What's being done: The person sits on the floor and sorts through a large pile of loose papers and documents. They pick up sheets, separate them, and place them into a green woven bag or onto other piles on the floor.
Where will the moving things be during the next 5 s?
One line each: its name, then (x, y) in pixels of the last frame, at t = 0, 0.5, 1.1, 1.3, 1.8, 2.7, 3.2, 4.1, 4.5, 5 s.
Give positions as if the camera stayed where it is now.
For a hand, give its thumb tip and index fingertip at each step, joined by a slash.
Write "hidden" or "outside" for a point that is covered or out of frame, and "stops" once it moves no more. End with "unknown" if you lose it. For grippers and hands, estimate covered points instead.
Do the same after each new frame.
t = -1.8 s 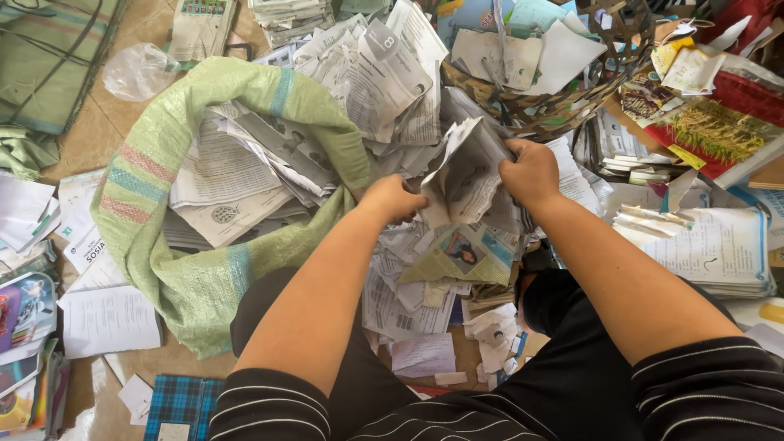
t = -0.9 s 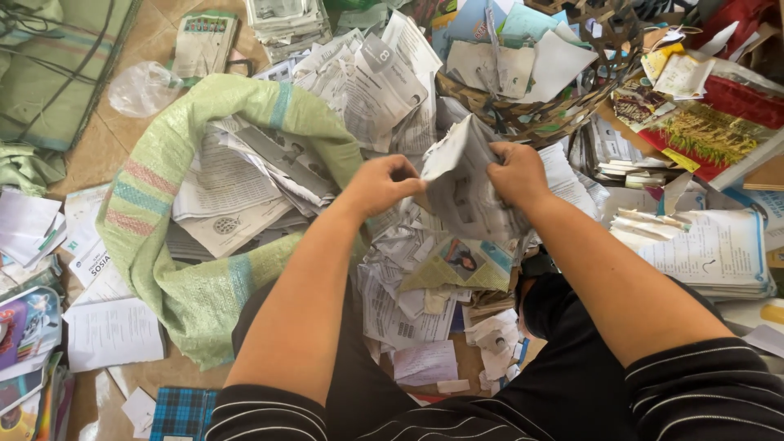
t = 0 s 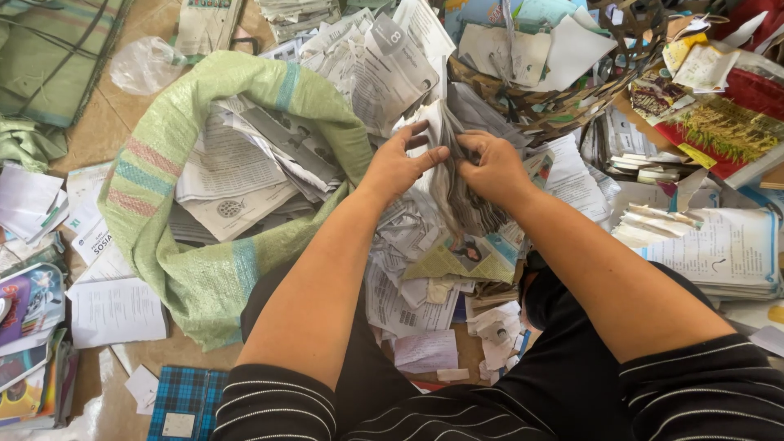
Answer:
worn printed booklet: (451, 178) (454, 181) (451, 164) (452, 179) (451, 177) (455, 150) (454, 148) (496, 174) (427, 164) (445, 169)
left hand: (449, 148)/(423, 123) (426, 160)/(421, 129) (392, 163)/(387, 153) (388, 193)/(391, 191) (373, 185)/(376, 186) (347, 112)/(339, 115) (346, 121)/(347, 115) (398, 126)/(398, 128) (449, 154)/(408, 103) (438, 156)/(426, 124)
right hand: (459, 165)/(452, 141) (448, 169)/(451, 145) (499, 163)/(483, 149) (511, 163)/(494, 152) (517, 166)/(503, 153) (520, 156)/(520, 133) (542, 152)/(541, 128) (521, 163)/(509, 138) (466, 156)/(447, 140) (479, 153)/(458, 134)

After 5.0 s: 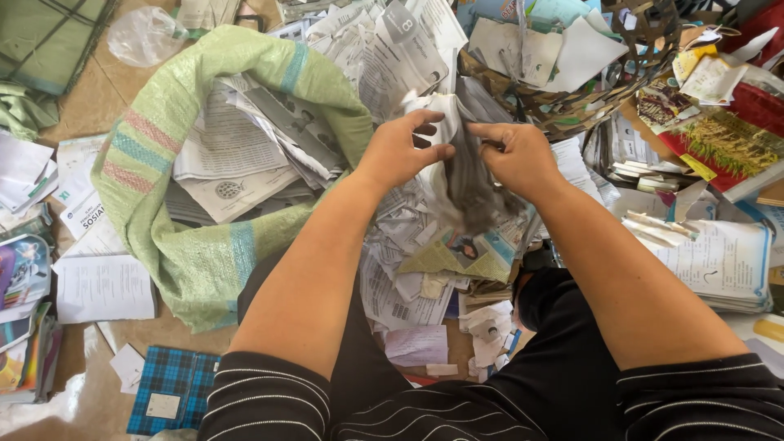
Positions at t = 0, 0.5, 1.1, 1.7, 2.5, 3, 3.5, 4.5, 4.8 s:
worn printed booklet: (456, 165) (456, 170) (445, 174) (440, 167) (448, 166) (454, 189) (442, 210) (433, 202) (413, 213)
left hand: (451, 151)/(439, 118) (465, 154)/(436, 102) (415, 146)/(424, 92) (416, 147)/(423, 99) (411, 141)/(421, 124) (428, 155)/(444, 150) (462, 179)/(447, 141) (412, 136)/(408, 131) (424, 130)/(407, 135)
right hand: (492, 151)/(471, 131) (475, 150)/(468, 129) (469, 162)/(460, 119) (449, 170)/(459, 125) (470, 145)/(471, 127) (473, 147)/(485, 143) (458, 154)/(466, 147) (491, 180)/(503, 158) (518, 154)/(531, 148)

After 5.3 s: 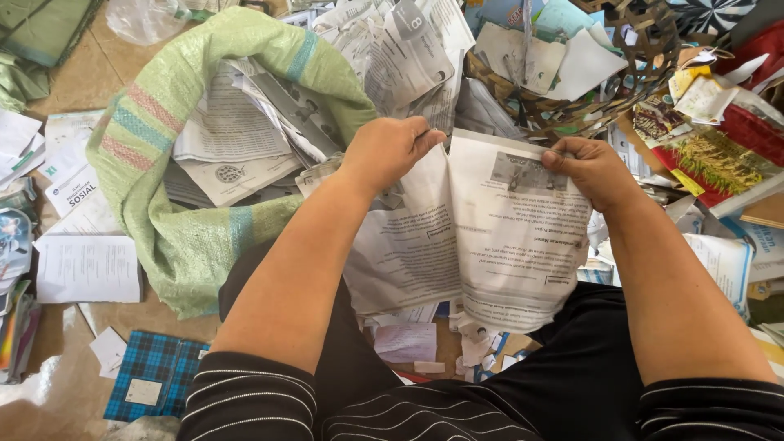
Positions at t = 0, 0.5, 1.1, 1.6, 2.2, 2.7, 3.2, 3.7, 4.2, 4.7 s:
worn printed booklet: (398, 233) (360, 222) (435, 267) (431, 245) (410, 245) (410, 247) (409, 254) (394, 250) (404, 255) (411, 248)
loose printed pages with photo: (517, 230) (660, 208) (520, 145) (471, 122) (492, 181) (488, 184) (471, 149) (531, 138) (461, 164) (426, 43)
left hand: (436, 132)/(417, 137) (323, 106)/(315, 119) (518, 205)/(486, 187) (475, 143)/(454, 152) (488, 217)/(452, 188) (486, 220)/(453, 189) (466, 178)/(436, 192) (418, 161)/(405, 180) (468, 193)/(448, 200) (478, 182)/(452, 195)
right hand: (545, 156)/(553, 160) (757, 199)/(753, 199) (533, 137)/(546, 120) (485, 172)/(483, 164) (489, 171)/(486, 172) (483, 179)/(480, 177) (492, 165)/(491, 170) (613, 123)/(605, 125) (458, 168)/(467, 159) (490, 39)/(496, 33)

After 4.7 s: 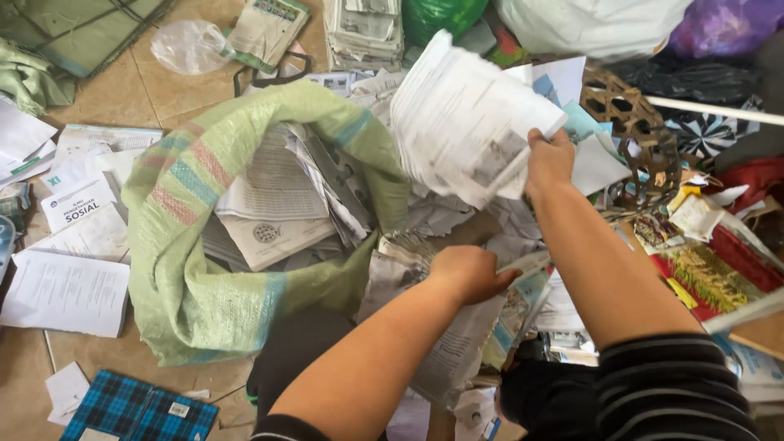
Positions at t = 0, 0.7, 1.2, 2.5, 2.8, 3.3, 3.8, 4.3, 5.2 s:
worn printed booklet: (435, 325) (465, 298) (521, 318) (493, 262) (506, 258) stops
loose printed pages with photo: (468, 120) (407, 110) stops
left hand: (515, 273)/(480, 275) (499, 214)/(476, 232) (552, 274)/(540, 263) (507, 225)/(499, 214) (527, 246)/(504, 211) (526, 277)/(506, 211) (519, 269)/(495, 210) (507, 262)/(486, 219) (505, 269)/(488, 236)
right hand: (530, 131)/(535, 126) (524, 165)/(509, 167) (574, 236)/(565, 237) (491, 260)/(499, 225) (504, 255)/(507, 222) (514, 256)/(509, 223) (513, 245)/(513, 253) (527, 236)/(522, 250) (537, 238)/(535, 252)

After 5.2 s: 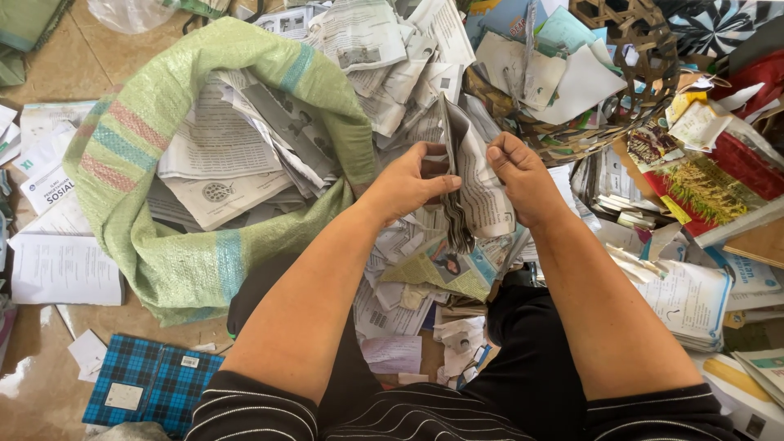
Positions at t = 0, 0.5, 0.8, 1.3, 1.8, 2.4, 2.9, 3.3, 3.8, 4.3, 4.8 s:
worn printed booklet: (466, 174) (475, 169) (464, 187) (478, 164) (493, 167) (475, 181) (457, 190) (453, 197) (453, 196) (452, 196) (447, 199)
left hand: (459, 181)/(445, 152) (448, 159)/(450, 152) (443, 162)/(450, 153) (457, 173)/(444, 153) (451, 178)/(452, 167) (455, 180)/(457, 171) (441, 174)/(439, 160) (443, 177)/(441, 161) (440, 178)/(440, 161) (430, 179)/(432, 165) (426, 182)/(437, 165)
right hand: (491, 146)/(490, 161) (513, 134)/(506, 149) (493, 145)/(490, 162) (531, 129)/(523, 142) (550, 122)/(545, 132) (516, 137)/(511, 149) (472, 158)/(473, 169) (456, 184)/(472, 166) (467, 182)/(478, 163) (484, 184)/(472, 172) (470, 193)/(457, 179)

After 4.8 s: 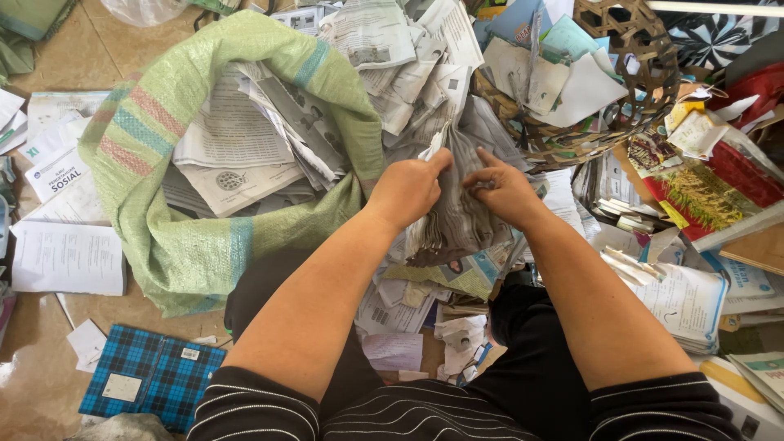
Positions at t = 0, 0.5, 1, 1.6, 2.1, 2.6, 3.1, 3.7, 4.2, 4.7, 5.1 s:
worn printed booklet: (451, 198) (450, 209) (465, 182) (466, 185) (464, 179) (470, 168) (462, 181) (471, 203) (465, 216) (454, 211) (454, 217)
left hand: (431, 181)/(442, 165) (432, 181)/(450, 187) (426, 169)/(432, 177) (423, 170)/(426, 179) (417, 203)/(430, 168) (389, 164)/(413, 149) (421, 187)/(433, 176) (456, 200)/(453, 174) (475, 203)/(454, 151) (471, 211)/(455, 149) (467, 215)/(454, 156)
right hand: (473, 193)/(461, 179) (468, 218)/(455, 192) (489, 208)/(476, 195) (491, 206)/(480, 190) (489, 196)/(476, 179) (517, 197)/(504, 185) (468, 199)/(480, 189) (502, 185)/(479, 172) (482, 186)/(478, 173) (469, 195)/(477, 175) (474, 199)/(481, 180)

